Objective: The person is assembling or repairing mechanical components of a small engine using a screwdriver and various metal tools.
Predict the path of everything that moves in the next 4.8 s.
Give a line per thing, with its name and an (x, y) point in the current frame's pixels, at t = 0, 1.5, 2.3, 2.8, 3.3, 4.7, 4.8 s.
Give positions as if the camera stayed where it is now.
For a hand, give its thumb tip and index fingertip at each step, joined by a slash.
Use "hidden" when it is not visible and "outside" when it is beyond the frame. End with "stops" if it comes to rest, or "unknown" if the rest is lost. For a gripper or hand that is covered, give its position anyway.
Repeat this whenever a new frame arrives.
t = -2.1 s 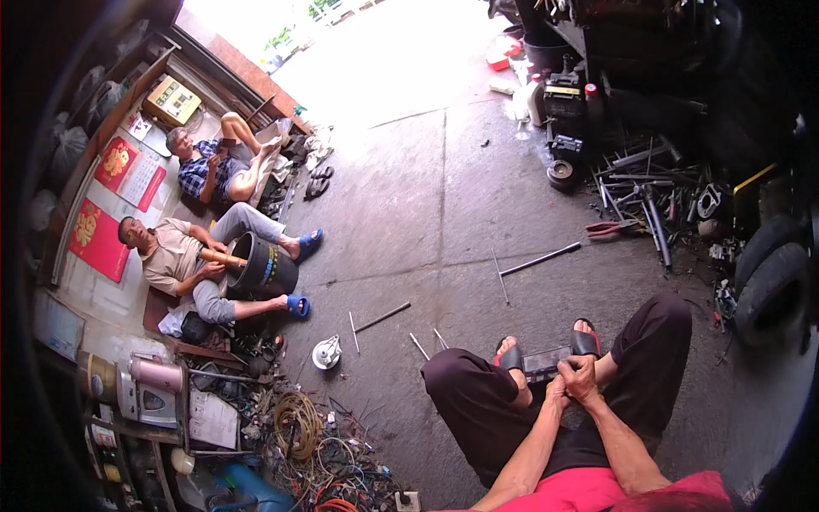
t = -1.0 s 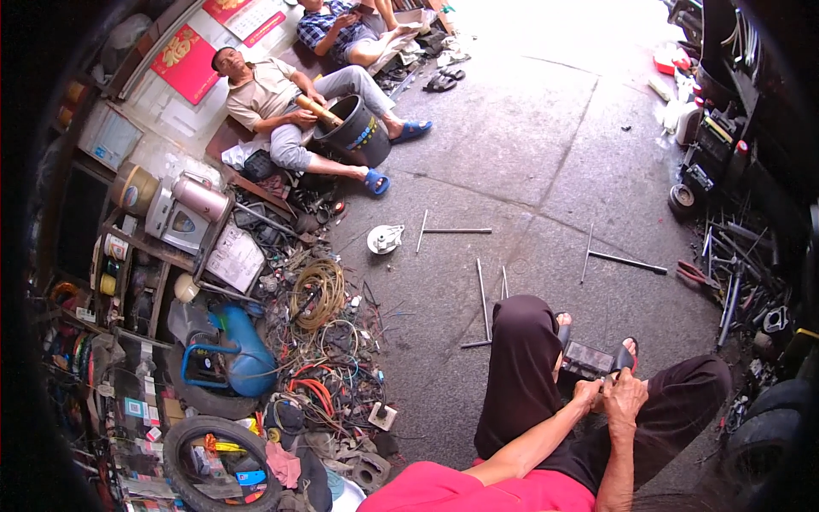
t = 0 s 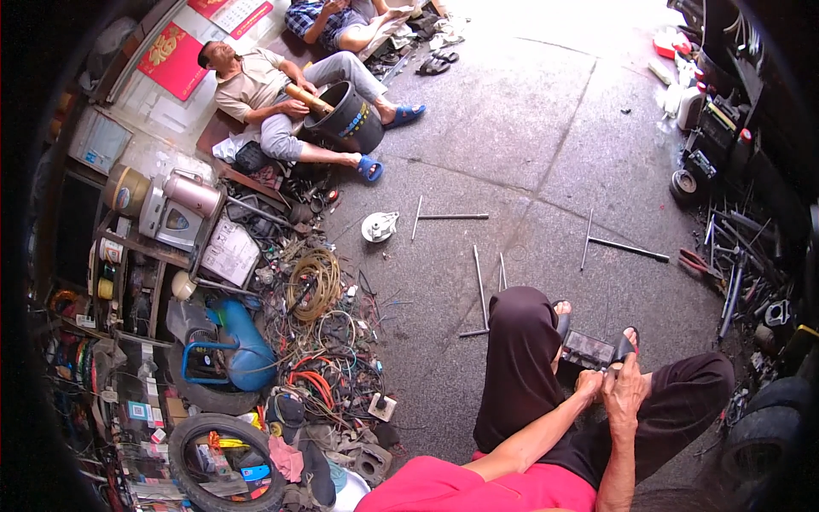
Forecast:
red-handled screwdriver: (635, 352) (631, 352) (619, 360) (610, 365) (584, 366) (583, 380) (577, 378)
left hand: (604, 374)/(600, 378) (570, 355)/(567, 355) (563, 354)/(554, 354) (558, 359)/(561, 353) (557, 359)/(558, 350) (576, 383)/(570, 385) (569, 378)/(565, 381)
right hand: (616, 369)/(626, 363) (613, 375)/(627, 352) (610, 375)/(618, 362) (611, 367)/(622, 359) (585, 370)/(594, 364) (586, 383)/(596, 386) (578, 381)/(589, 383)

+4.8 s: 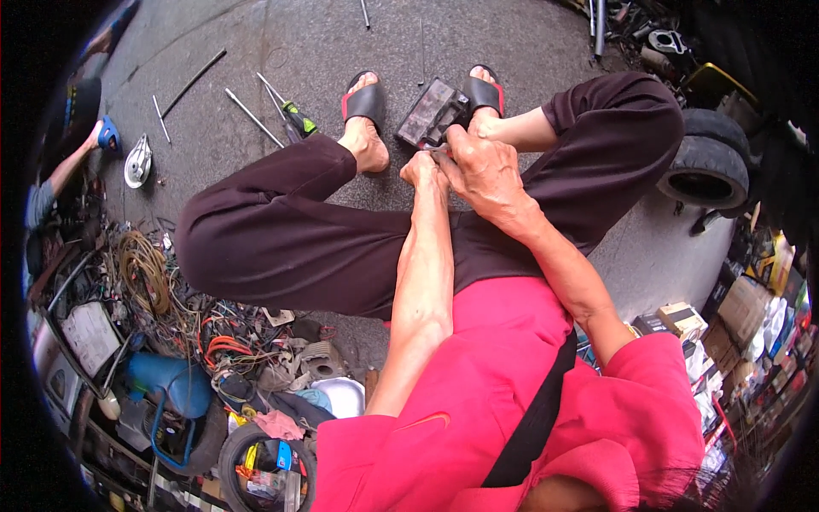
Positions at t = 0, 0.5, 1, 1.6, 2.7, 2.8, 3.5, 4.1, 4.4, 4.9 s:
red-handled screwdriver: (438, 151) (419, 144) (404, 146) hidden hidden hidden (419, 145) (434, 142) stops
left hand: (431, 148)/(428, 152) (432, 130)/(431, 135) (435, 126)/(437, 131) (419, 119)/(424, 124) (401, 126)/(418, 121) (397, 122)/(415, 116) (410, 141)/(426, 134) (405, 130)/(413, 128) (397, 127)/(406, 125) (391, 122)/(401, 121)
right hand: (442, 154)/(460, 150) (417, 154)/(434, 145) (414, 169)/(406, 157) (420, 168)/(413, 152) (429, 161)/(433, 151) (422, 152)/(427, 136) (424, 155)/(437, 144) (428, 152)/(447, 143) (433, 153)/(448, 135) (433, 148)/(446, 137)

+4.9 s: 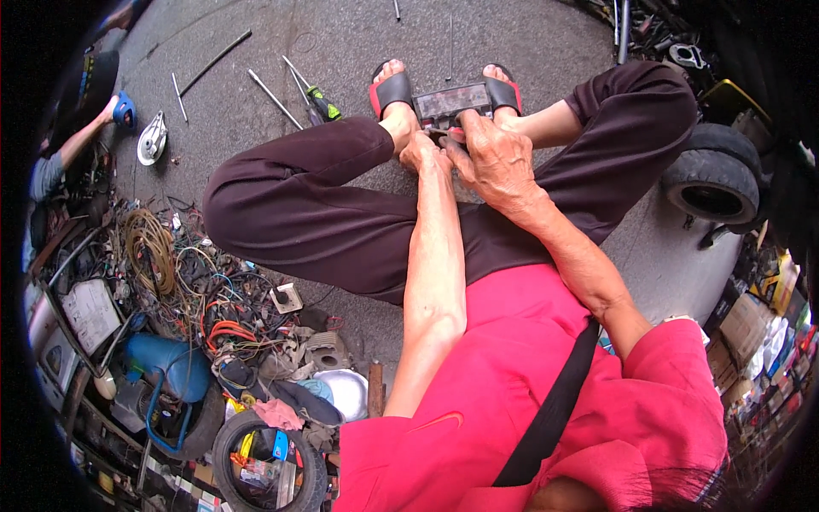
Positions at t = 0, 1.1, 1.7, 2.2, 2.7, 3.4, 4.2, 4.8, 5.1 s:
red-handled screwdriver: (453, 133) (446, 136) (452, 135) (346, 81) (162, 110) (184, 91) (198, 80) (243, 60) (241, 54)
left hand: (410, 117)/(419, 116) (409, 114)/(420, 115) (423, 125)/(435, 129) (296, 26)/(314, 42) (116, 43)/(131, 62) (143, 7)/(153, 30) outside/(163, 18) (175, 7)/(199, 20) (177, 3)/(203, 15)
right hand: (457, 143)/(470, 133) (452, 150)/(458, 136) (462, 144)/(468, 132) (476, 101)/(474, 74) (486, 109)/(497, 86) (469, 100)/(460, 77) (462, 109)/(452, 84) (461, 103)/(448, 82) (456, 92)/(448, 74)

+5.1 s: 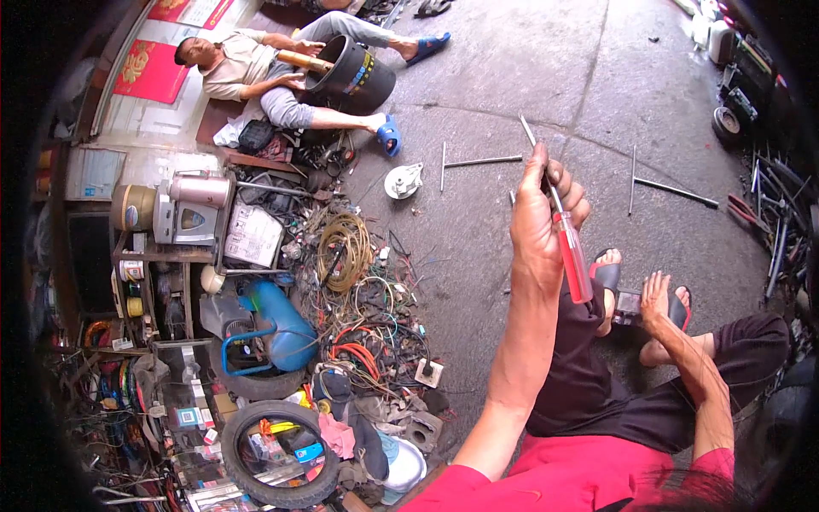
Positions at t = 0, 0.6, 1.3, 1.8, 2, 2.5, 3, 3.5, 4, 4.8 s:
red-handled screwdriver: (564, 228) (571, 229) (565, 229) (571, 226) (569, 227) (572, 224) (561, 223) (561, 222) (562, 222) (540, 215)
right hand: (647, 294)/(648, 275) (670, 310)/(654, 290) (656, 310)/(657, 293) unknown

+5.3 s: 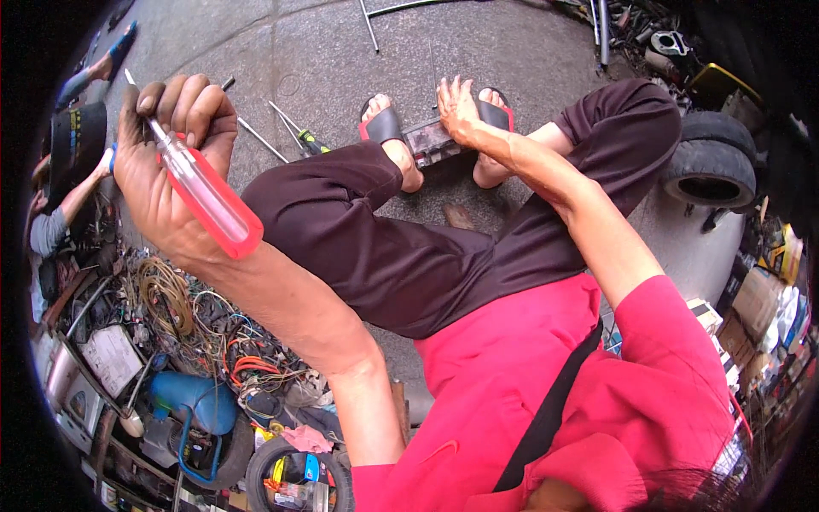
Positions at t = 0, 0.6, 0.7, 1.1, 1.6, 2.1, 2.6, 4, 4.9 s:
red-handled screwdriver: (189, 172) (188, 179) (187, 185) (192, 186) (203, 176) (205, 173) hidden (206, 175) (203, 179)
right hand: (451, 114)/(441, 91) (455, 135)/(441, 111) (444, 142)/(439, 110) (439, 161)/(428, 109) (457, 141)/(437, 112) (491, 126)/(464, 112) (460, 133)/(431, 113) (455, 131)/(439, 108) (460, 134)/(442, 112)

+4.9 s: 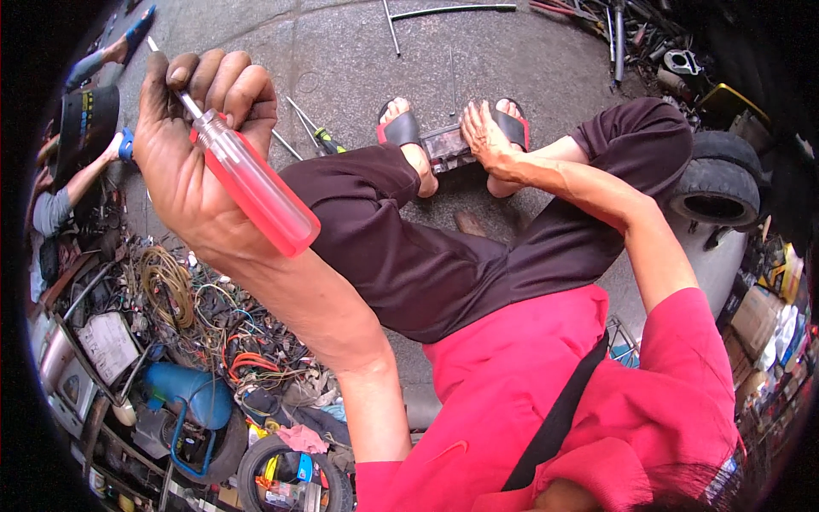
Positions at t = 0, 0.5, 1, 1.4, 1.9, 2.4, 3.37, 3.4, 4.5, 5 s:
small black motorcycle battery: (450, 148) (450, 148) (450, 148) (485, 147) (505, 143) (525, 147) stops
red-handled screwdriver: (232, 156) (230, 138) (400, 92) (510, 159) (521, 120) (548, 146) (487, 174) (486, 174) (486, 170) (493, 170)
left hand: (162, 48)/(173, 86) (162, 47)/(175, 77) (353, 19)/(375, 43) (474, 141)/(486, 158) (439, 138)/(446, 129) (414, 160)/(417, 158) (431, 170)/(427, 169) (430, 170)/(427, 169) (448, 162)/(447, 156) (446, 160)/(443, 156)
right hand: (480, 139)/(464, 116) (460, 177)/(448, 161) (531, 135)/(501, 132) (523, 168)/(528, 158) (524, 134)/(528, 126) (551, 151)/(559, 152) (496, 185)/(503, 178) (495, 185)/(502, 178) (494, 184)/(503, 168) (500, 178)/(515, 175)

